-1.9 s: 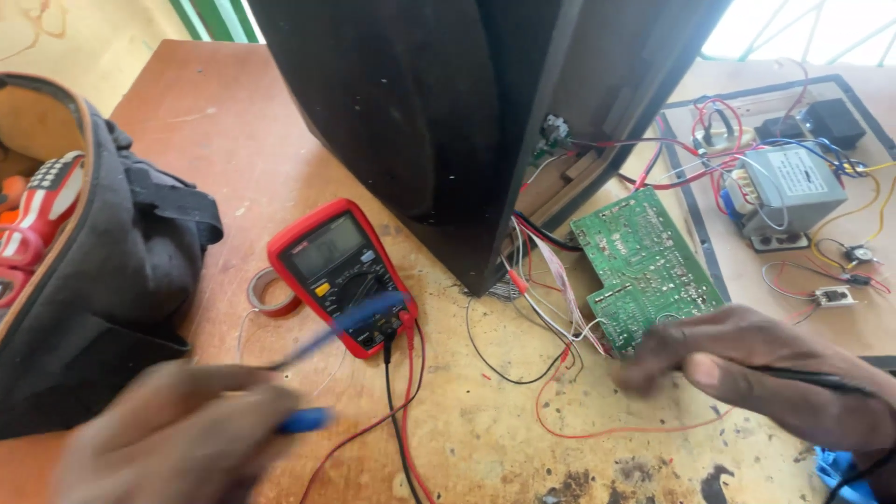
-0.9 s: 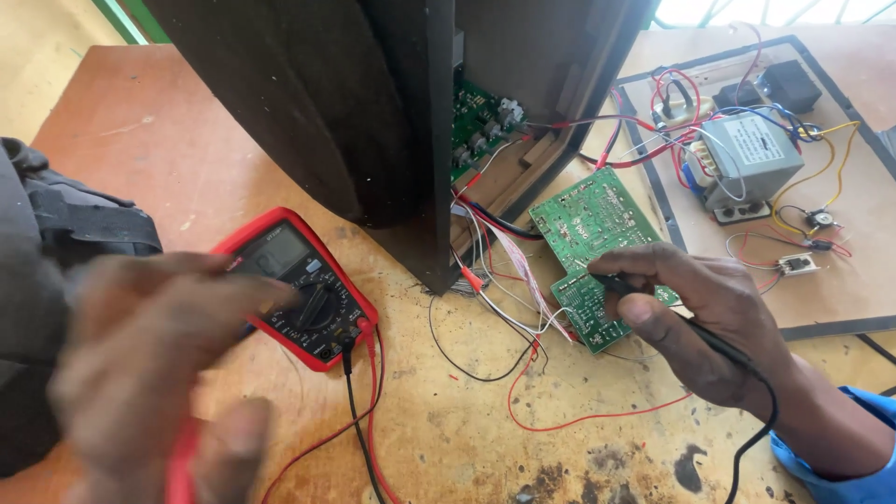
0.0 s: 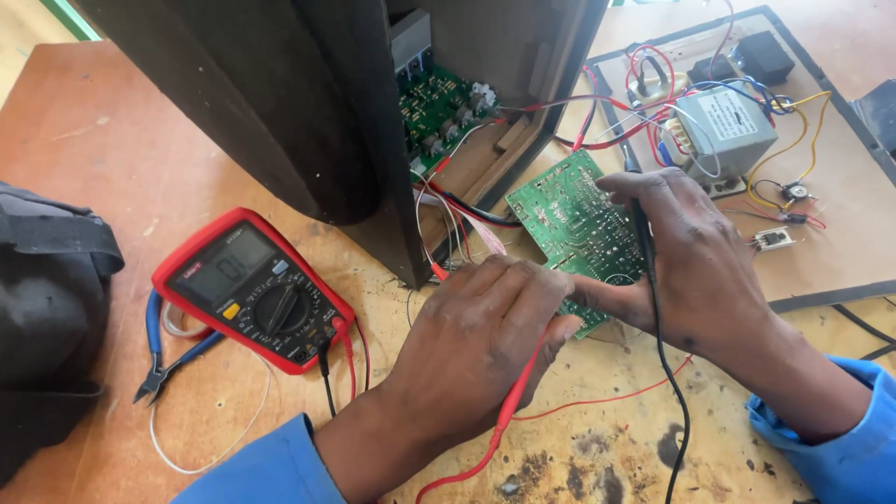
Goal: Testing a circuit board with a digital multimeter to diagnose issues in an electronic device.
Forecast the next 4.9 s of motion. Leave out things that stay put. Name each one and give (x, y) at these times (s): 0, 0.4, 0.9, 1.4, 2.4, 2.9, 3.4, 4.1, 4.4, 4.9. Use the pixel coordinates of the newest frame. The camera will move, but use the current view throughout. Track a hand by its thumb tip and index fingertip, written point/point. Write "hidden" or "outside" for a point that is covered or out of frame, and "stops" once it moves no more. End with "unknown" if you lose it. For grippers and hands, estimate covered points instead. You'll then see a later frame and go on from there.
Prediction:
red multimeter probe: (521, 381) (521, 368) (506, 355) (498, 357) (560, 346) (566, 372) (555, 356) (543, 354) (546, 358) (548, 360)
black multimeter probe: (645, 245) (639, 238) (644, 238) (636, 252) (673, 227) (672, 230) (664, 243) (706, 313) (706, 343) (707, 350)
green L-shaped circuit board: (581, 231) (582, 234) (580, 240) (585, 243) (602, 228) (594, 233) stops
left hand: (575, 318)/(568, 291) (565, 320)/(545, 311) (548, 316)/(525, 301) (548, 322)/(536, 301) (600, 336)/(591, 312) (615, 353)/(595, 342) (599, 349)/(592, 320) (580, 354)/(583, 317) (591, 351)/(581, 324) (590, 350)/(589, 328)
right hand: (569, 285)/(604, 184) (565, 301)/(610, 177) (570, 321)/(612, 175) (572, 358)/(609, 191) (641, 310)/(611, 209) (652, 298)/(600, 217) (629, 337)/(604, 220) (696, 302)/(639, 270) (655, 335)/(610, 308) (656, 341)/(614, 314)

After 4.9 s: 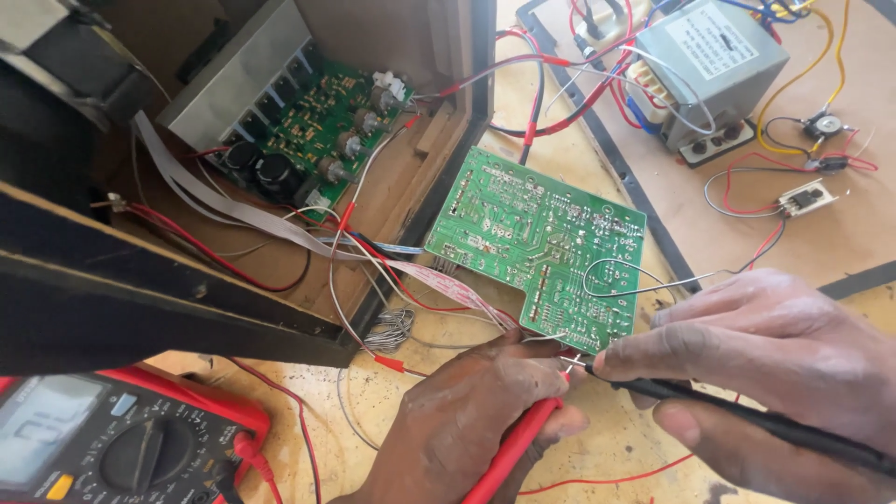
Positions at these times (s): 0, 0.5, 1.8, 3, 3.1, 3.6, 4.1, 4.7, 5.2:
red multimeter probe: (517, 442) (513, 451) (528, 450) (526, 404) (526, 405) (527, 410) (549, 399) (559, 401) (561, 411)
black multimeter probe: (742, 416) (690, 361) (714, 325) (778, 289) (778, 290) (755, 312) (724, 333) (720, 339) (683, 341)
green L-shaped circuit board: (546, 244) (537, 248) (552, 237) (569, 234) (569, 234) (560, 241) (563, 241) (566, 243) (558, 243)
left hand: (574, 410)/(564, 388) (576, 419)/(557, 378) (603, 373)/(582, 352) (622, 376)/(588, 341) (615, 377)/(586, 341) (603, 395)/(576, 354) (614, 385)/(586, 366) (622, 393)/(590, 366) (616, 384)/(589, 372)
right hand: (660, 409)/(594, 365) (661, 371)/(623, 319) (632, 349)/(627, 300) (689, 320)/(681, 270) (691, 321)/(680, 267) (667, 352)/(650, 297) (648, 362)/(636, 316) (646, 364)/(634, 323) (620, 374)/(618, 327)

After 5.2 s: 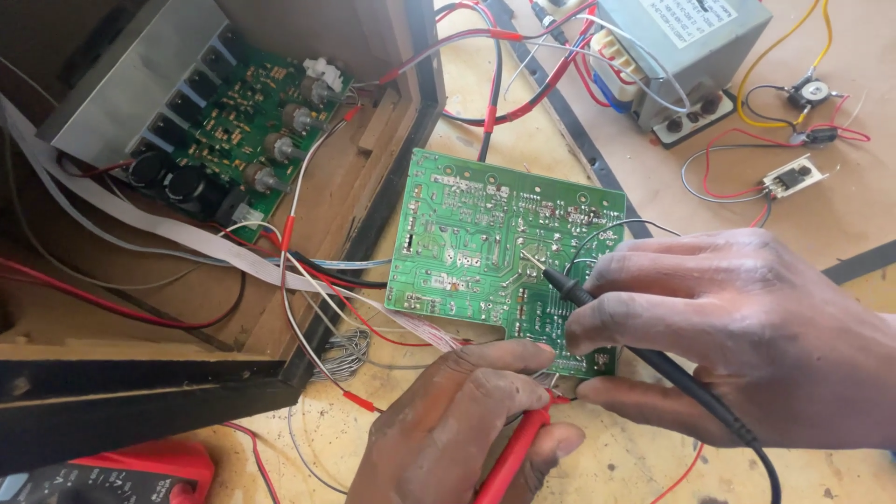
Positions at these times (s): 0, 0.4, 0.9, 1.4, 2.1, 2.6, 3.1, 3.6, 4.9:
red multimeter probe: (512, 455) (505, 463) (511, 466) (514, 472) (517, 474) (522, 474) (525, 474) (535, 475) (541, 471)
black multimeter probe: (651, 357) (732, 355) (765, 397) (745, 382) (743, 406) (744, 403) (741, 401) (743, 401) (739, 395)
right hand: (584, 397)/(580, 342) (635, 355)/(587, 327) (627, 376)/(617, 359) (619, 395)/(604, 378) (625, 407)/(617, 391) (626, 411)/(621, 393) (623, 404)/(622, 388) (623, 407)/(619, 390) (616, 399)/(615, 383)

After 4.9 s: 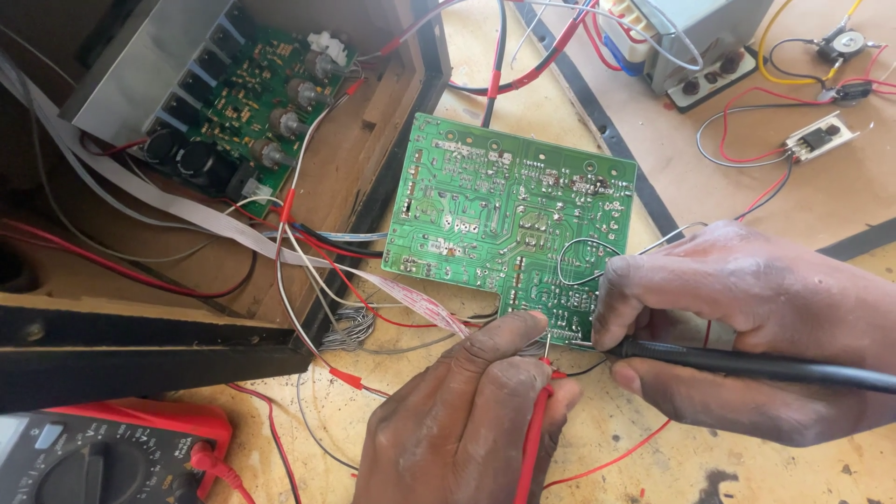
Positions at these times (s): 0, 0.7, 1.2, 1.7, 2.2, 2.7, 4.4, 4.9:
red multimeter probe: (533, 438) (536, 438) (536, 437) (536, 438) (536, 438) (537, 439) (515, 425) (559, 386)
left hand: (575, 380)/(541, 377) (569, 373)/(539, 379) (570, 369)/(540, 375) (571, 373)/(540, 375) (579, 379)/(541, 377) (578, 377)/(540, 375) (555, 364)/(523, 376) (592, 394)/(549, 406)

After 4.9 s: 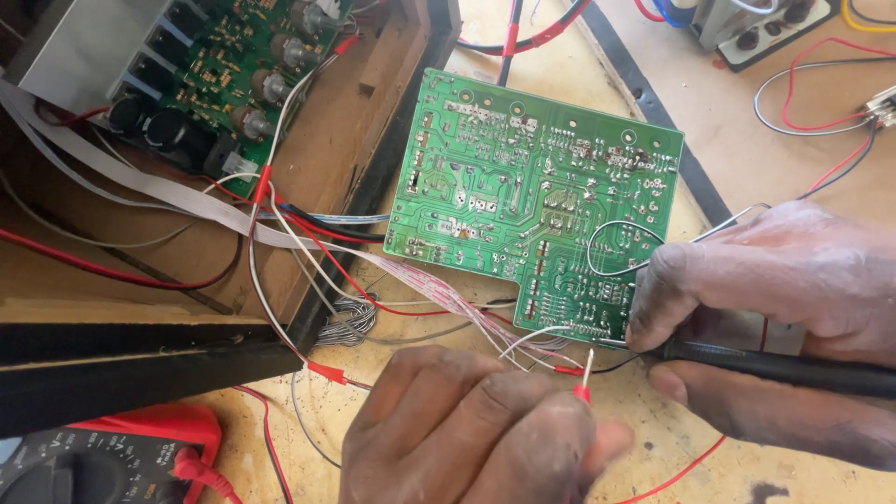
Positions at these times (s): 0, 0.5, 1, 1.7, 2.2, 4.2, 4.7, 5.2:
red multimeter probe: (582, 398) (560, 458) (413, 340) (476, 309) (482, 309) (495, 313) (504, 312) (509, 309)
left hand: (625, 410)/(570, 419) (576, 395)/(569, 382) (551, 365)/(531, 323) (541, 346)/(538, 315) (545, 345)/(540, 310) (555, 344)/(555, 316) (559, 342)/(560, 316) (564, 338)/(560, 314)

